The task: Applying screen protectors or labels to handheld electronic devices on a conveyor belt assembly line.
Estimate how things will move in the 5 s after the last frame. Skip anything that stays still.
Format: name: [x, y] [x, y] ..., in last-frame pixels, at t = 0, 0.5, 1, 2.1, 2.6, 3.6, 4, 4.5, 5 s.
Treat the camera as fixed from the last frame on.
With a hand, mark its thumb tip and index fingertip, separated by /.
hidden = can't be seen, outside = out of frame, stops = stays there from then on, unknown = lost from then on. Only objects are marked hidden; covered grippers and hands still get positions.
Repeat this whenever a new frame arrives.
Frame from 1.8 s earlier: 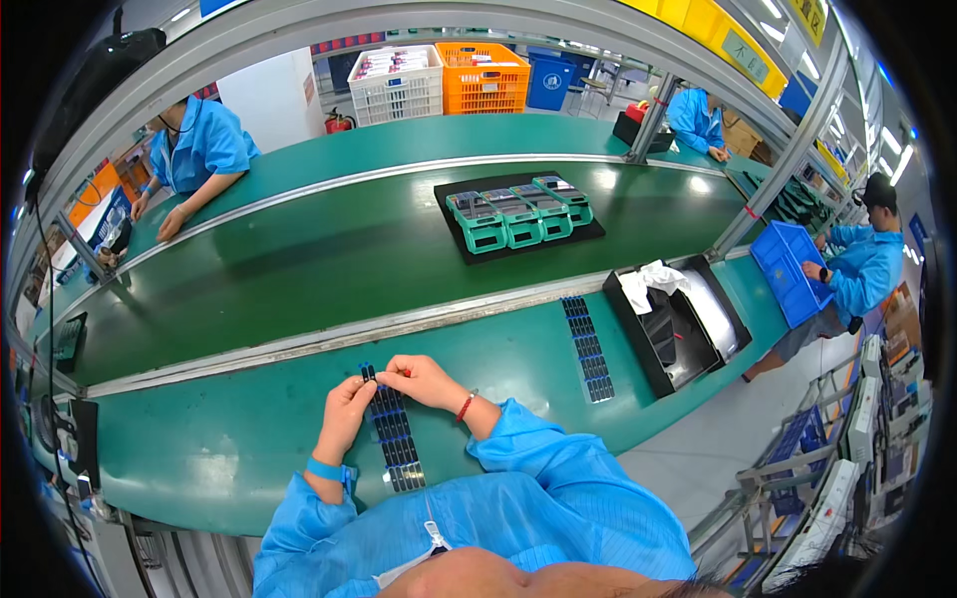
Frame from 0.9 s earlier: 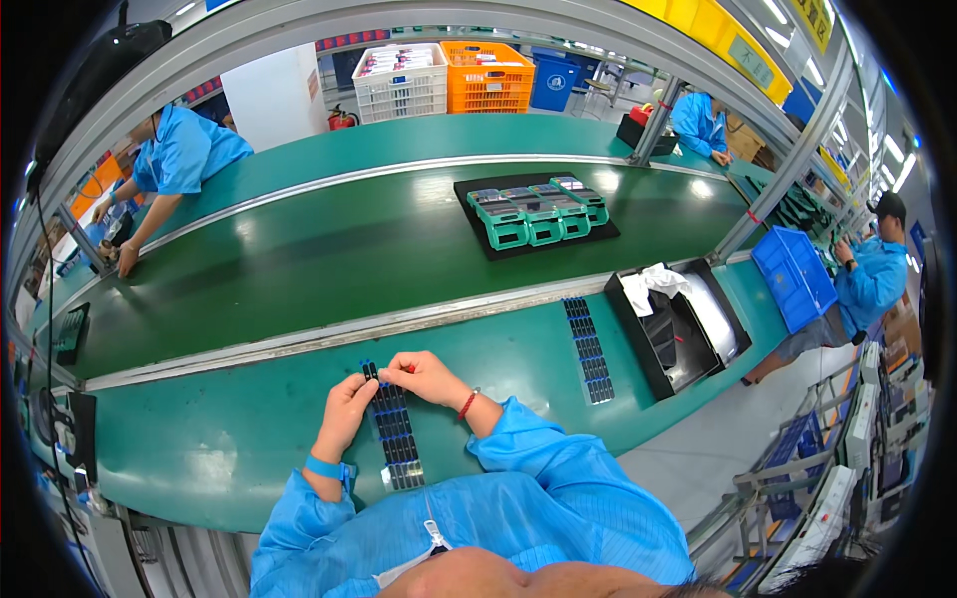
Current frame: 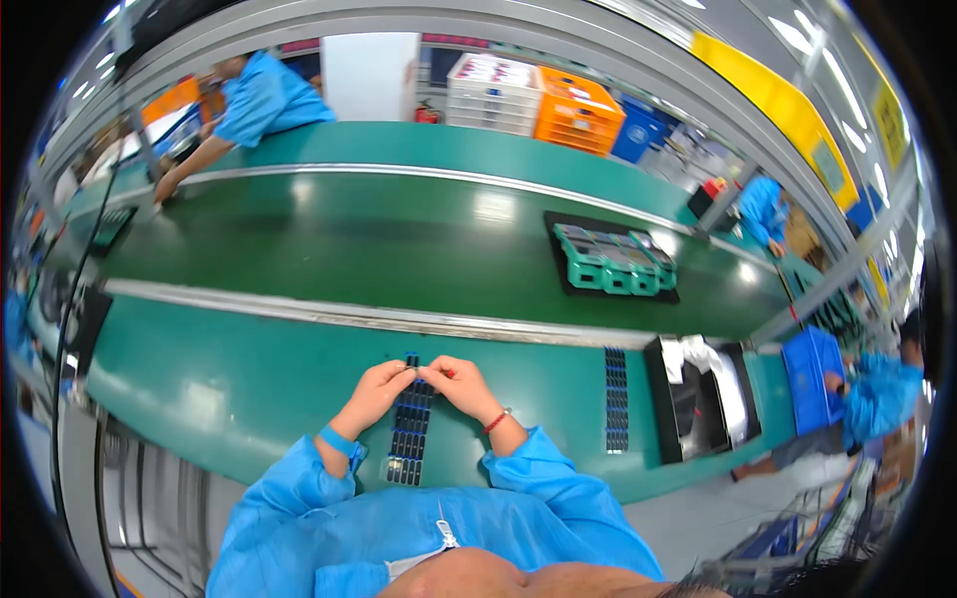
clear sheet of black labels: [410, 423] [415, 426] [406, 424] [391, 413] [395, 419] [395, 418] [396, 412] [391, 422] [392, 420]
left hand: [410, 374]/[409, 383] [414, 376]/[413, 386] [405, 372]/[411, 381] [390, 364]/[380, 345] [405, 382]/[407, 373] [395, 372]/[396, 362] [372, 344]/[369, 324] [395, 372]/[392, 339] [387, 359]/[394, 359]
right hand: [422, 372]/[425, 379] [425, 376]/[430, 384] [420, 375]/[423, 384] [426, 368]/[430, 367] [418, 381]/[423, 381] [416, 378]/[424, 374] [423, 367]/[436, 345] [413, 372]/[414, 371] [405, 371]/[410, 367]

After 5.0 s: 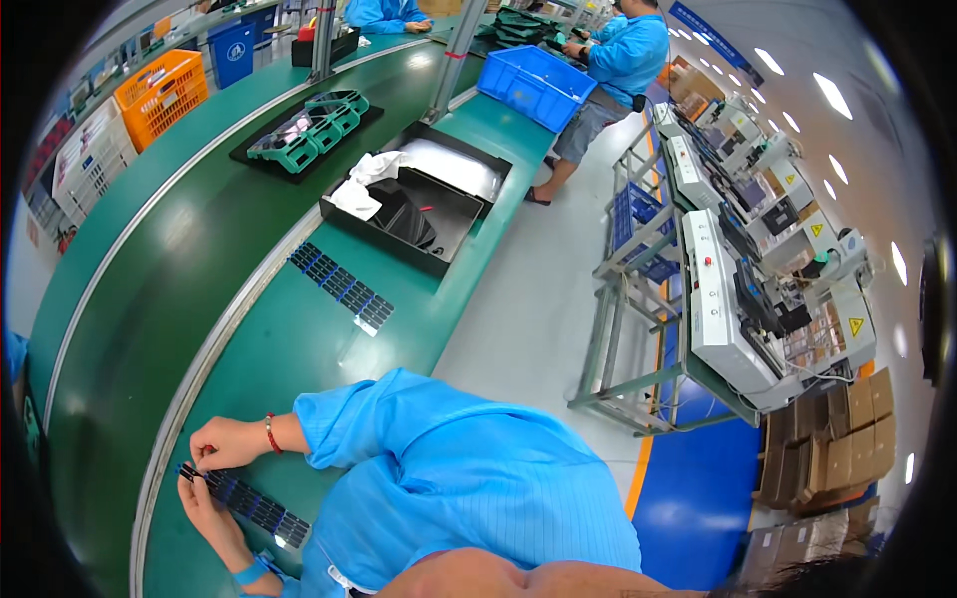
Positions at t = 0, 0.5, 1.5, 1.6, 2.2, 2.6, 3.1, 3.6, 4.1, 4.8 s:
left hand: [192, 476]/[195, 467] [198, 473]/[207, 481] [204, 470]/[215, 473] [203, 469]/[214, 469] [202, 469]/[209, 464] [204, 465]/[211, 460] [204, 461]/[209, 456] [204, 460]/[209, 456] [204, 464]/[210, 457] [205, 466]/[215, 472]
right hand: [204, 470]/[204, 461] [203, 467]/[210, 456] [202, 448]/[213, 447] [202, 442]/[213, 442] [213, 456]/[218, 454] [210, 445]/[216, 442] [205, 441]/[215, 440] [203, 440]/[213, 439] [205, 442]/[211, 441] [207, 454]/[214, 453]

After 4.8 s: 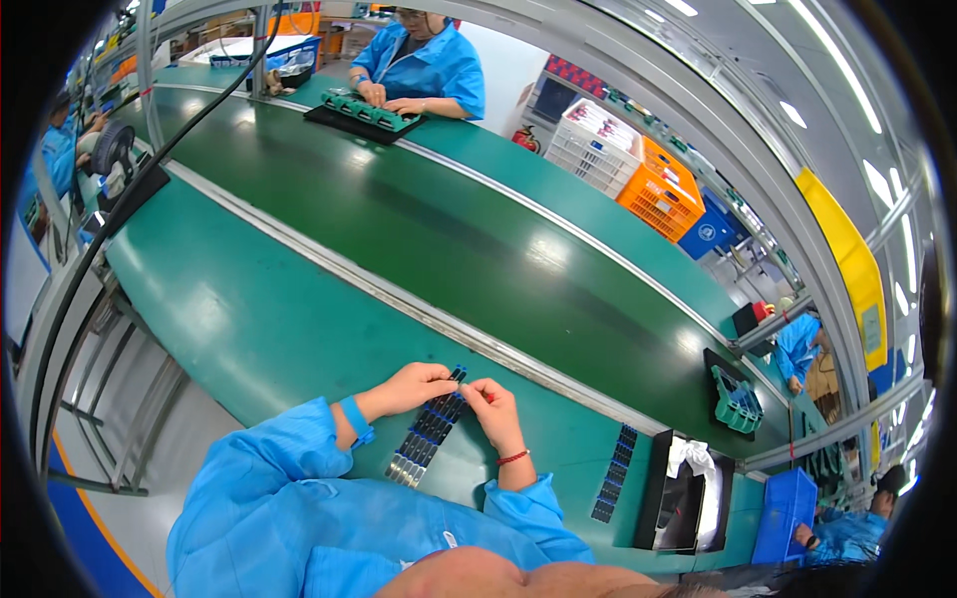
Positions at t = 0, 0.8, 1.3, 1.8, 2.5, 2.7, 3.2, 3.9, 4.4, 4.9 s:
clear sheet of black labels: [429, 429] [428, 430] [427, 431] [428, 431] [427, 431] [428, 431] [427, 431] [426, 431] [409, 412] [323, 343]
left hand: [455, 386]/[446, 393] [454, 386]/[449, 392] [457, 384]/[450, 391] [455, 386]/[453, 390] [455, 387]/[450, 393] [455, 386]/[449, 392] [455, 386]/[450, 393] [456, 386]/[452, 393] [432, 360]/[430, 370] [309, 289]/[316, 296]

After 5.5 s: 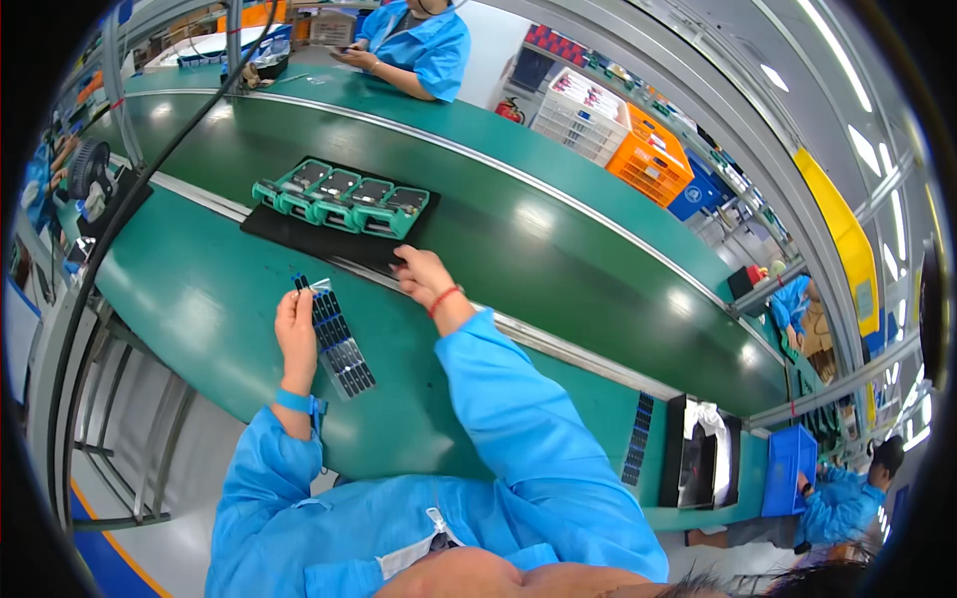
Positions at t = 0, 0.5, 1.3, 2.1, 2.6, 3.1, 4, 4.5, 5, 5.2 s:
clear sheet of black labels: [335, 341] [248, 252] hidden [290, 281] [271, 284] [243, 293] [211, 263] [252, 278] [241, 265] [237, 260]
black foam tray: [341, 221] [376, 246] stops
green handheld terminal: [292, 185] [305, 181] [309, 189] [347, 213] stops
green handheld terminal: [327, 196] [338, 196] [349, 205] [310, 206] stops
green handheld terminal: [363, 205] [378, 208] [388, 216] [448, 232] [434, 233] [433, 225] stops
green handheld terminal: [398, 212] [445, 248] [440, 233] [389, 223] stops
left hand: [303, 294]/[312, 296] [279, 249]/[279, 247] [314, 248]/[318, 246] [267, 223]/[282, 227] [273, 234]/[276, 240] [266, 240]/[270, 257] [269, 252]/[261, 249] [283, 246]/[276, 247] [307, 271]/[295, 261] [305, 273]/[296, 263]
right hand: [397, 250]/[398, 260] [486, 293]/[501, 294] [388, 273]/[402, 243] [436, 292]/[469, 281] [403, 292]/[453, 248] [288, 248]/[296, 246] [313, 217]/[333, 202] [295, 227]/[304, 222] [347, 229]/[352, 228] [360, 221]/[373, 204]

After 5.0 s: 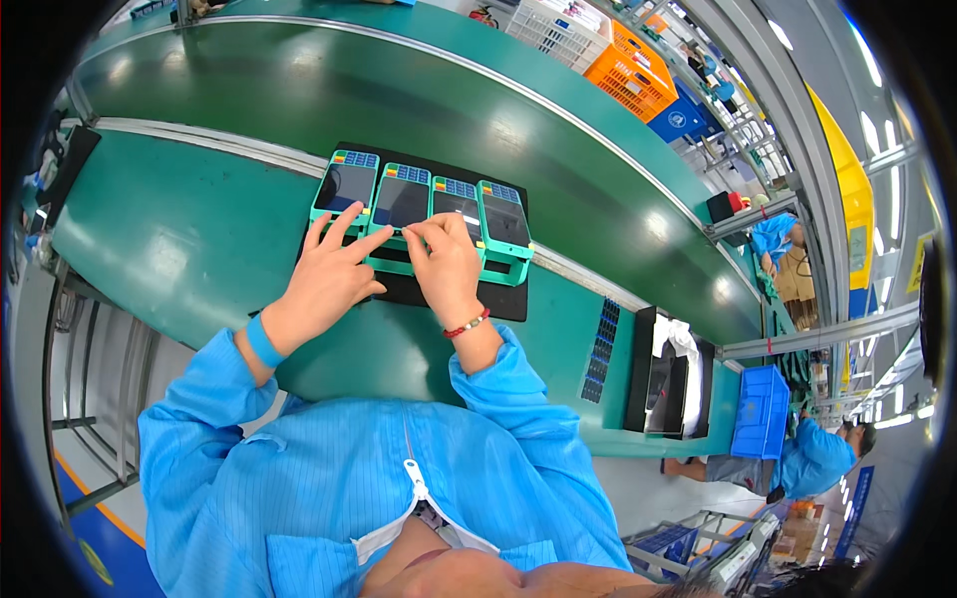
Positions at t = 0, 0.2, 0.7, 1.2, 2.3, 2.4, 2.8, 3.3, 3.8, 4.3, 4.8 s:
clear sheet of black labels: [290, 299] [280, 292] [359, 299] [387, 326] hidden hidden hidden hidden [425, 284] [455, 298] hidden
left hand: [374, 291]/[357, 282] [368, 292]/[355, 282] [352, 244]/[355, 249] [391, 272]/[392, 270] [416, 298]/[410, 289] [420, 293]/[414, 284] [420, 305]/[411, 295] [427, 304]/[420, 293] [443, 270]/[434, 269] [466, 289]/[455, 285] [474, 302]/[466, 291]
right hand: [411, 236]/[415, 234] [425, 227]/[436, 205] [387, 278]/[391, 262] [408, 299]/[415, 297] [478, 246]/[506, 225] [473, 247]/[501, 227] [468, 253]/[492, 235] [472, 249]/[498, 236] [482, 251]/[490, 242] [534, 260]/[541, 260] [523, 253]/[552, 241]

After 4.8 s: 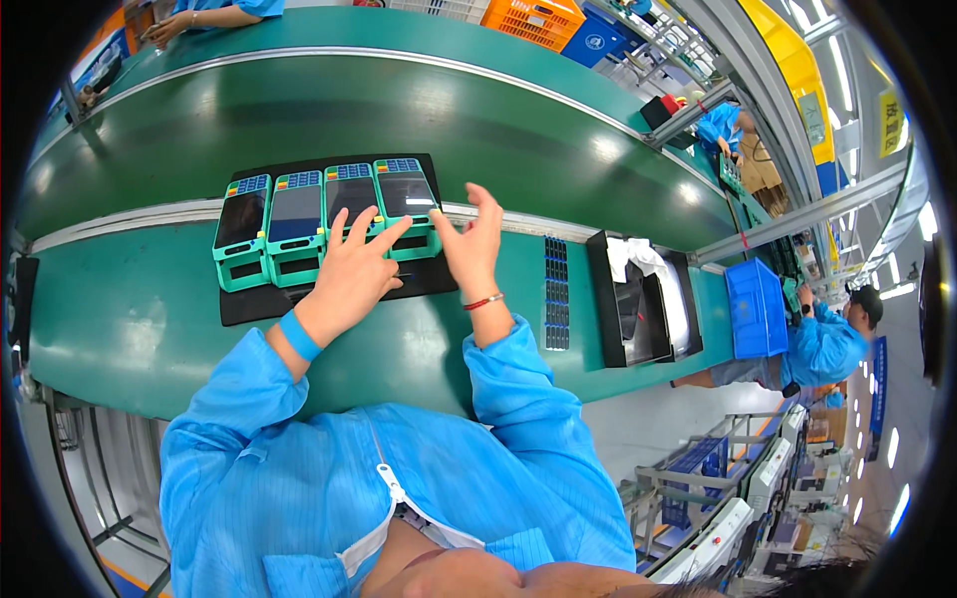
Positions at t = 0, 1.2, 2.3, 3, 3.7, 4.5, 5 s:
clear sheet of black labels: hidden [274, 319] [362, 299] [368, 306] stops
left hand: [396, 284]/[384, 276] [254, 269]/[266, 284] [266, 339]/[244, 303] [223, 354]/[224, 328] unknown
right hand: [435, 216]/[464, 193] [313, 255]/[300, 264] [373, 267]/[379, 263] [425, 252]/[425, 270] [446, 249]/[440, 271] [234, 131]/[238, 155] unknown

